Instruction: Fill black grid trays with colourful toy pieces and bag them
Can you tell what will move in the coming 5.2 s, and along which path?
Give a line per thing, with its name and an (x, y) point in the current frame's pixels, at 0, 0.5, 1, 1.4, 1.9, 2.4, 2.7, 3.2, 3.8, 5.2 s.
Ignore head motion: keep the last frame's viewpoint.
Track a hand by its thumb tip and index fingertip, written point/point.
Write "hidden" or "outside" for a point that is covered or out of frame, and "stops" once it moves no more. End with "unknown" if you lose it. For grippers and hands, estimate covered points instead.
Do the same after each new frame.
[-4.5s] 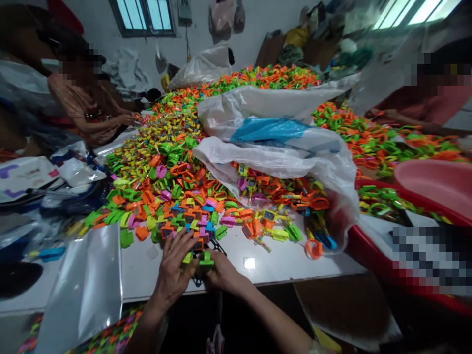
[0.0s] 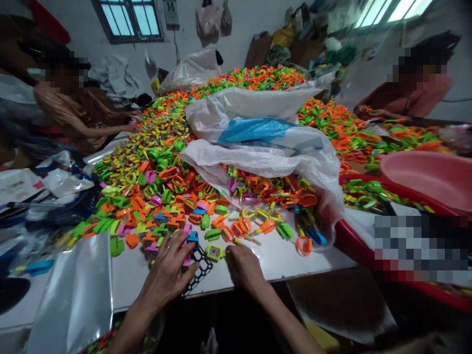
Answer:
black grid tray: (181, 255) (179, 254) (179, 253) (181, 253) (180, 249) (183, 249) (185, 244) (195, 245) (188, 244) (192, 244)
yellow toy watch: (215, 253) (216, 254) (196, 258) (196, 253) hidden hidden hidden hidden hidden hidden
orange toy watch: (227, 233) (227, 233) (227, 233) (227, 233) (205, 250) (211, 245) hidden hidden hidden hidden
yellow toy watch: hidden hidden hidden hidden hidden hidden hidden (220, 250) (225, 237) (225, 237)
left hand: (195, 259)/(196, 244) (200, 265)/(196, 244) (198, 257)/(200, 244) (201, 256)/(201, 237) (201, 260)/(207, 238) (208, 258)/(215, 242) (213, 242)/(216, 232) (178, 227)/(181, 214) (192, 240)/(193, 224) (201, 270)/(197, 252)
right hand: (232, 256)/(229, 258) (202, 264)/(201, 258) (205, 259)/(200, 253) (235, 242)/(235, 242) (207, 259)/(203, 257) (221, 245)/(214, 239) (279, 215)/(276, 216) (221, 267)/(219, 265) (249, 212)/(244, 214) (210, 265)/(212, 258)

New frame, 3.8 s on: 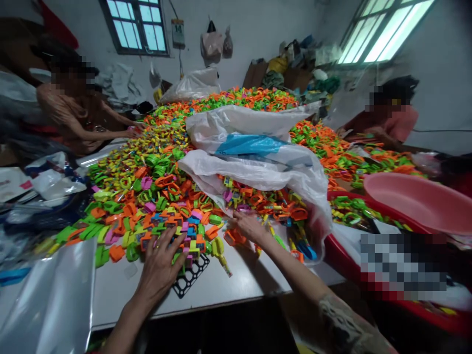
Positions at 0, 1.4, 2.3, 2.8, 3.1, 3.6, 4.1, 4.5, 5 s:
black grid tray: (179, 254) (183, 253) (175, 252) (179, 250) (176, 251) (178, 248) (178, 245) stops
yellow toy watch: (218, 247) (218, 247) (200, 266) hidden hidden hidden hidden hidden hidden
orange toy watch: hidden (231, 237) (231, 237) (231, 237) (231, 237) (231, 237) (231, 237) (230, 235) (227, 251)
left hand: (184, 250)/(186, 233) (192, 282)/(189, 263) (179, 265)/(185, 256) (188, 270)/(189, 259) (187, 270)/(188, 260) (172, 259)/(177, 244) (189, 258)/(192, 249) stops
right hand: (242, 223)/(237, 225) (201, 276)/(203, 270) (195, 279)/(195, 278) (196, 278)/(191, 274) (240, 225)/(237, 223) (239, 230)/(232, 225) (245, 231)/(243, 227) (239, 245)/(238, 243) (212, 264)/(213, 264)

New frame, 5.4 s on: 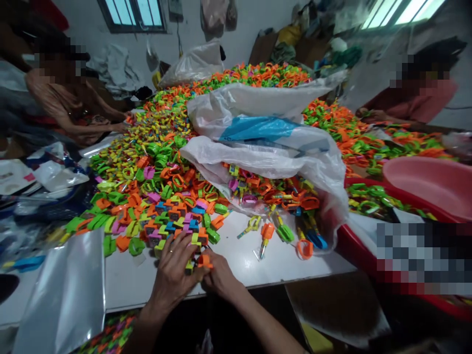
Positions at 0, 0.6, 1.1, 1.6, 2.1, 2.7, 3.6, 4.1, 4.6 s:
black grid tray: (182, 238) (183, 239) (183, 237) (183, 234) (183, 237) (181, 237) (187, 237) (190, 239) (179, 249)
yellow toy watch: (254, 223) (253, 226) (224, 256) (210, 250) (212, 257) hidden hidden hidden hidden
green toy watch: (213, 236) (213, 236) (213, 236) (213, 236) (213, 236) (213, 236) (228, 249) (226, 258) (215, 266)
left hand: (203, 258)/(199, 243) (198, 259)/(200, 248) (202, 253)/(206, 244) (206, 259)/(209, 243) (203, 260)/(208, 249) (205, 269)/(214, 261) (215, 268)/(215, 250) (214, 268)/(220, 241) (216, 280)/(218, 258)
right hand: (200, 264)/(197, 262) (240, 239)/(241, 238) (209, 260)/(213, 256) (205, 264)/(203, 260) (203, 266)/(200, 259) (204, 268)/(204, 262) (239, 262)/(236, 261) (217, 270)/(213, 265) (218, 278)/(209, 270)

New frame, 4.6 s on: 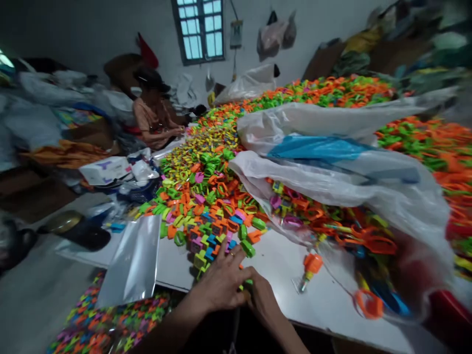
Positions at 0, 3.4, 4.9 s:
black grid tray: (220, 252) (230, 261) (230, 261)
clear plastic bag: (133, 259) (215, 223) (361, 277)
left hand: (250, 295)/(254, 274) (215, 178)/(219, 180) (270, 209)/(253, 214)
right hand: (249, 295)/(241, 282) (261, 224)/(266, 211) outside

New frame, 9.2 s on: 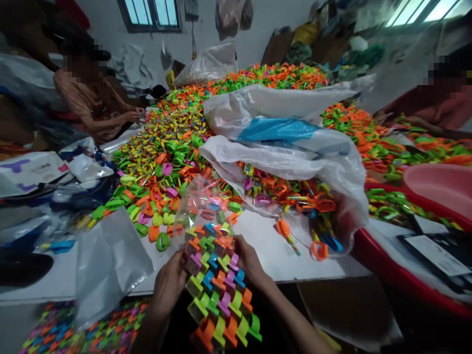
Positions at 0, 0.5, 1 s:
black grid tray: (219, 287) (224, 298) (229, 301)
clear plastic bag: (206, 211) (210, 222) (213, 245)
left hand: (187, 265)/(191, 254) (194, 252)/(197, 251) (194, 281)/(198, 284)
right hand: (229, 253)/(227, 244) (226, 254)/(226, 251) (240, 275)/(242, 280)

